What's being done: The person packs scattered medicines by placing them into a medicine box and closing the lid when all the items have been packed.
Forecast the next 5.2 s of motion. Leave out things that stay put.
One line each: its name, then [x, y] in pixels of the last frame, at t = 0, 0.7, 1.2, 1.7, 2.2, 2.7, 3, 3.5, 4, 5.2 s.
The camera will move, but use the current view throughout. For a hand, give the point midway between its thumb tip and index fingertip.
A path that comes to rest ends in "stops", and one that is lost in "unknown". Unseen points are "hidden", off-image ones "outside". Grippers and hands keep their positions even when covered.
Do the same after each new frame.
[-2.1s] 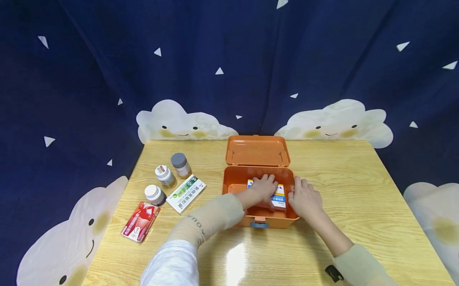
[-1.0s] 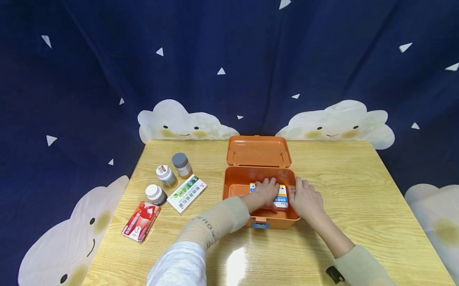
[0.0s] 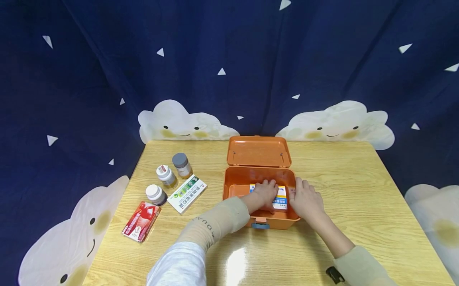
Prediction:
left hand: [278, 200] [276, 198] [280, 196] [278, 189] [271, 185] [260, 176] [249, 172] [231, 166] [214, 170] [197, 184]

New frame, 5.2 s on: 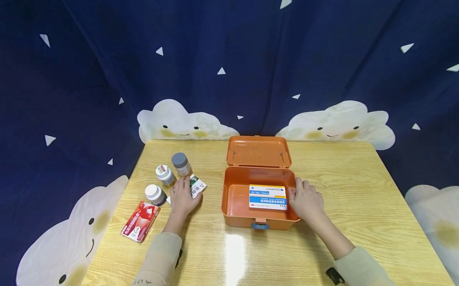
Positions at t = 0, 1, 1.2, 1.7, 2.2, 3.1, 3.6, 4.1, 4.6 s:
white and green medicine carton: [186, 193] [186, 193] [186, 193] [186, 193] [190, 191] [195, 182] [199, 176] [206, 172] [219, 170]
left hand: [197, 184] [193, 188] [193, 188] [193, 189] [195, 186] [202, 177] [205, 172] [213, 168] [226, 166]

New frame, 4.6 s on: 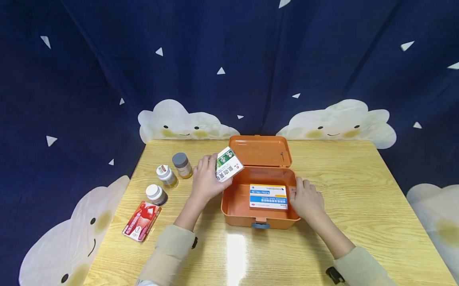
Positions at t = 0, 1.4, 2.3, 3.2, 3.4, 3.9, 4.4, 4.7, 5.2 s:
white and green medicine carton: [219, 169] [256, 176] [265, 184] [268, 189] [269, 191] stops
left hand: [226, 166] [264, 176] [274, 185] [277, 191] [277, 192] stops

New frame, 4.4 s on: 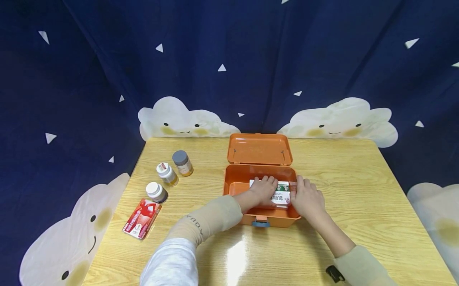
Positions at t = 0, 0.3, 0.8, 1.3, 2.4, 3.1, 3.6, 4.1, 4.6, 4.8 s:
left hand: [278, 194] [278, 193] [278, 193] [279, 194] [262, 185] [245, 180] [226, 180] [203, 181] [177, 182] [168, 184]

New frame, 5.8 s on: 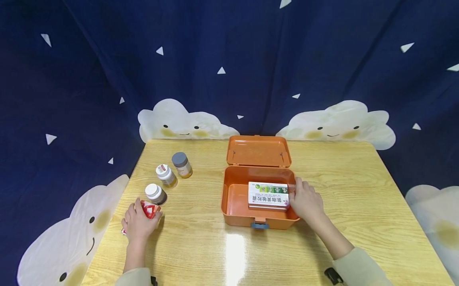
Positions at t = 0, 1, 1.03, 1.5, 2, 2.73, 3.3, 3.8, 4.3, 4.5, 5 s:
red and white medicine packet: [141, 220] [141, 220] [141, 220] [141, 219] [139, 217] [132, 206] [151, 192] [177, 186] [198, 180] [205, 179] [223, 175]
left hand: [152, 206] [147, 213] [147, 213] [148, 214] [144, 212] [138, 199] [157, 185] [184, 178] [204, 174] [213, 172] [230, 170]

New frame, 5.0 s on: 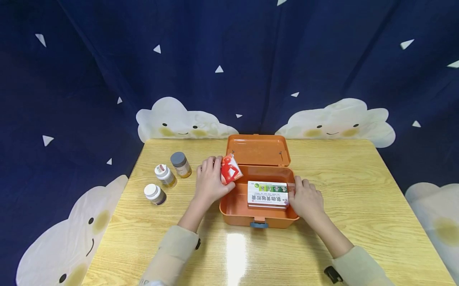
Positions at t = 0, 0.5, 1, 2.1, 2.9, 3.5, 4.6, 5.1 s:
red and white medicine packet: [222, 175] [236, 174] [248, 176] [265, 187] [268, 190] stops
left hand: [229, 170] [245, 171] [259, 175] [275, 187] [278, 191] [277, 191] [278, 190] [276, 183]

